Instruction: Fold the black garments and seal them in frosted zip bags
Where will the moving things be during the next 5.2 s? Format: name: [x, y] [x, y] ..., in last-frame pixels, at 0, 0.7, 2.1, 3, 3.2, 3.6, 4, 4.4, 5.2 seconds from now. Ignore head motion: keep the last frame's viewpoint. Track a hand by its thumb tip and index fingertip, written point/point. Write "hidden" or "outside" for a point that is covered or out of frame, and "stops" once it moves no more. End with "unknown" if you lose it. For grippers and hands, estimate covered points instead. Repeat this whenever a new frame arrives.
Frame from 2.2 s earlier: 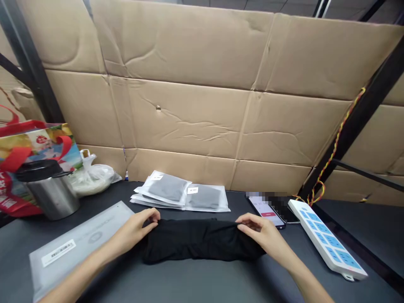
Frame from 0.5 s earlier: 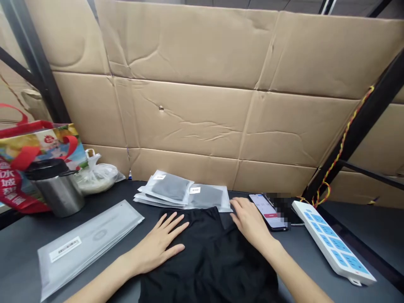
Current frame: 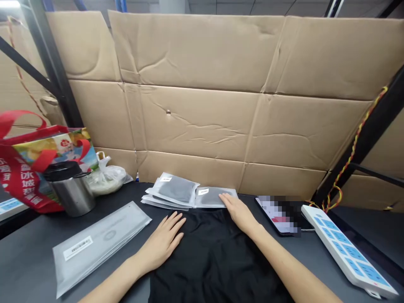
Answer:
black garment: hidden hidden [217, 239] [212, 266] [212, 272] [203, 277] [202, 274] [207, 264] [206, 260]
frosted zip bag: [213, 198] [206, 232] [216, 231] [218, 231] [211, 222] [189, 211] [105, 233] [98, 240] [98, 240]
left hand: [181, 235]/[188, 220] [185, 238]/[197, 238] [186, 242]/[200, 237] [181, 243]/[207, 221] [183, 228]/[204, 215] [151, 223]/[171, 204] [67, 275]/[95, 252] [175, 247]/[174, 244] [180, 235]/[177, 237]
right hand: [234, 205]/[220, 195] [215, 255]/[207, 232] [232, 243]/[224, 235] [225, 288]/[220, 277] [227, 283]/[220, 285] [212, 297]/[209, 287] outside/[203, 279] [230, 250]/[224, 241] [235, 247]/[239, 233]

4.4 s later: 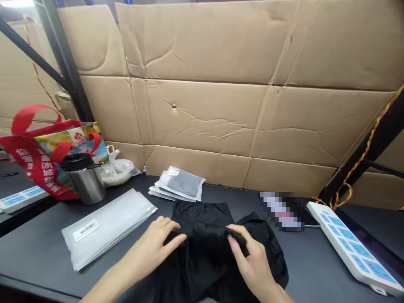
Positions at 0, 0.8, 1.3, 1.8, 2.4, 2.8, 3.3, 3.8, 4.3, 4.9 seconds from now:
black garment: [210, 251] [214, 245] [217, 246] [222, 241] [223, 253] [223, 246] [227, 245] [218, 266] stops
frosted zip bag: [182, 182] [182, 182] [182, 182] [182, 182] [182, 182] [182, 182] [182, 182] [185, 181] [208, 184] [216, 213]
left hand: [180, 234]/[178, 232] [184, 224]/[181, 226] [172, 226]/[174, 223] [167, 247]/[168, 249] [167, 231]/[174, 228] [173, 206]/[172, 202] [184, 237]/[192, 217] [164, 187]/[173, 179] [188, 189]/[194, 184] [197, 229]/[202, 229]
right hand: [232, 239]/[226, 231] [237, 237]/[241, 224] [276, 224]/[274, 210] [272, 244]/[274, 242] [231, 228]/[229, 229] [229, 203]/[230, 203] [255, 206]/[253, 206] [241, 215]/[238, 219] [241, 215]/[244, 200] [217, 235]/[212, 230]

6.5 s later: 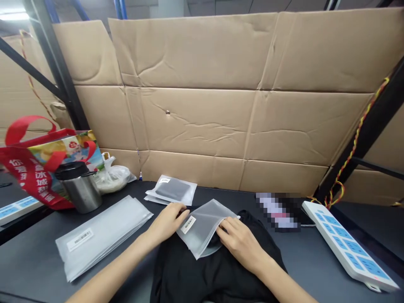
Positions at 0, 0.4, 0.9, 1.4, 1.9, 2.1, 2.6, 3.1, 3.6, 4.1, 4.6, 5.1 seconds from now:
black garment: [213, 237] [213, 240] [211, 246] [208, 242] [209, 243] [210, 243] [217, 239] [207, 232] [206, 232] [207, 236] [214, 250] [212, 249]
frosted zip bag: [205, 226] [207, 229] [197, 213] [107, 232] [104, 235] [98, 233] stops
left hand: [189, 211]/[190, 215] [207, 210]/[202, 215] [190, 190]/[191, 194] [115, 205]/[113, 199] [122, 217]/[127, 215] [163, 213]/[166, 205] [198, 234]/[198, 230] [179, 214]/[176, 213] [176, 217]/[175, 217] [169, 217]/[172, 213] [148, 264]/[158, 244] [171, 204]/[172, 195]
right hand: [222, 231]/[215, 231] [218, 238]/[206, 231] [218, 261]/[211, 248] [213, 269]/[208, 244] [213, 257]/[208, 245] [218, 241]/[211, 234] [241, 226]/[242, 207] [243, 212]/[244, 210] [255, 216]/[252, 211] [253, 219]/[253, 221] [253, 224]/[251, 224] [232, 203]/[230, 202]

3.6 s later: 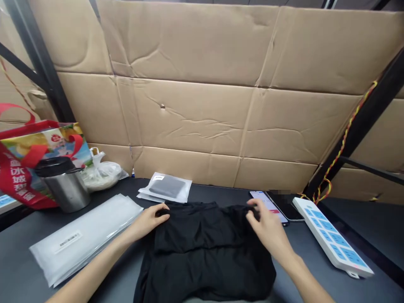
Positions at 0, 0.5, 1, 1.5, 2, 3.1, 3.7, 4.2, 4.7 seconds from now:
black garment: [202, 230] [204, 234] [211, 249] [209, 248] [211, 246] [202, 251] stops
frosted zip bag: [169, 187] [169, 187] [169, 187] [169, 187] [169, 187] [168, 187] [176, 174] [207, 214] [211, 216]
left hand: [170, 215]/[169, 215] [164, 215]/[167, 211] [141, 265]/[151, 244] [166, 202]/[166, 193] [173, 214]/[177, 200] [155, 201]/[166, 194] [157, 184]/[165, 173] [184, 230]/[193, 226] [186, 242]/[194, 241]
right hand: [249, 213]/[247, 208] [248, 216]/[248, 217] [248, 221]/[246, 221] [228, 201]/[226, 199] [243, 197]/[239, 198] [233, 225]/[231, 211] [234, 223]/[231, 208] [231, 224]/[220, 218] [197, 240]/[193, 243]

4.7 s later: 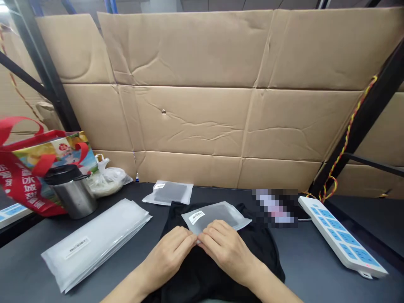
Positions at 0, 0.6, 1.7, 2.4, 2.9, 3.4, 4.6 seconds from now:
black garment: hidden hidden [218, 236] [217, 235] [214, 238] [214, 237] [205, 230]
frosted zip bag: [216, 218] [212, 218] [218, 224] [194, 204] [104, 239] [98, 242] [95, 238]
left hand: [192, 244]/[200, 243] [183, 236]/[189, 239] [201, 235]/[206, 236] [181, 189]/[178, 194] [99, 218]/[98, 210] [127, 215]/[131, 205] [182, 215]/[183, 215]
right hand: [203, 242]/[199, 245] [250, 220]/[244, 220] [229, 235]/[215, 222] [227, 251]/[213, 241] [217, 264]/[211, 244] [219, 238]/[210, 226] [227, 226]/[232, 209]

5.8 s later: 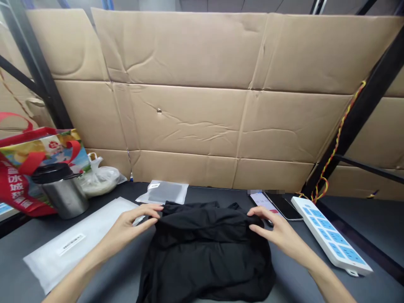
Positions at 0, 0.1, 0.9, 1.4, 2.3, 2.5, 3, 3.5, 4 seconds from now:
black garment: [203, 227] [202, 229] [201, 262] [204, 255] [201, 239] [197, 246] stops
frosted zip bag with black garment: [165, 193] [165, 193] [165, 193] [165, 193] [165, 193] [165, 193] [171, 191] [209, 206] [206, 214]
left hand: [156, 220]/[159, 219] [153, 230]/[154, 232] [120, 288]/[155, 268] unknown
right hand: [252, 223]/[249, 218] [255, 227]/[250, 221] [257, 257]/[256, 257] [242, 235]/[248, 246] [228, 233]/[231, 213] [228, 234]/[230, 214] unknown

